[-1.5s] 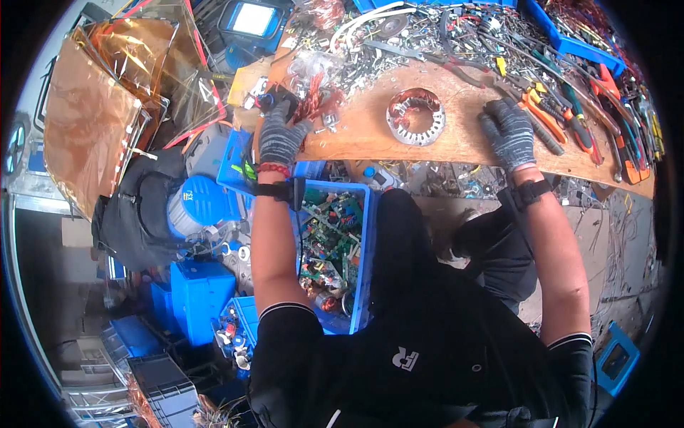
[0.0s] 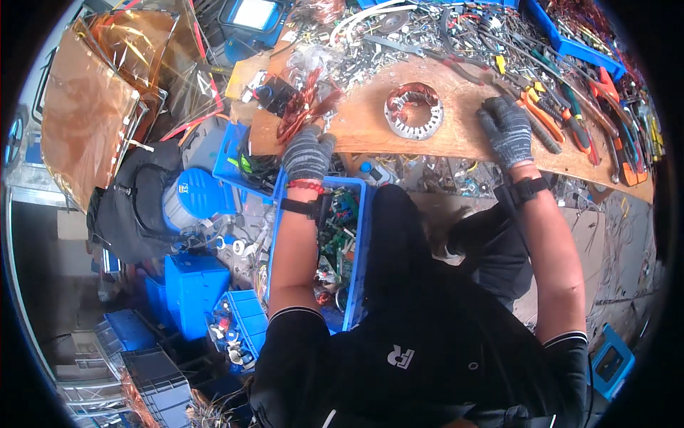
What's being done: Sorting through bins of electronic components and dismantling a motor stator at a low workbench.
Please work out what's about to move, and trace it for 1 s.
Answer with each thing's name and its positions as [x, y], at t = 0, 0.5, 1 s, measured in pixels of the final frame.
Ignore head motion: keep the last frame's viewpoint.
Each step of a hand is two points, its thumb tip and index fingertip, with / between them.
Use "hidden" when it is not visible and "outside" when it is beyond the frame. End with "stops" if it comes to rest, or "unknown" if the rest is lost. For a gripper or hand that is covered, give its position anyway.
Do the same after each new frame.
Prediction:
bundle of copper wire: [302, 109] [298, 110] [308, 96]
left hand: [329, 135]/[316, 132] [350, 110]/[339, 102] [322, 119]/[286, 102]

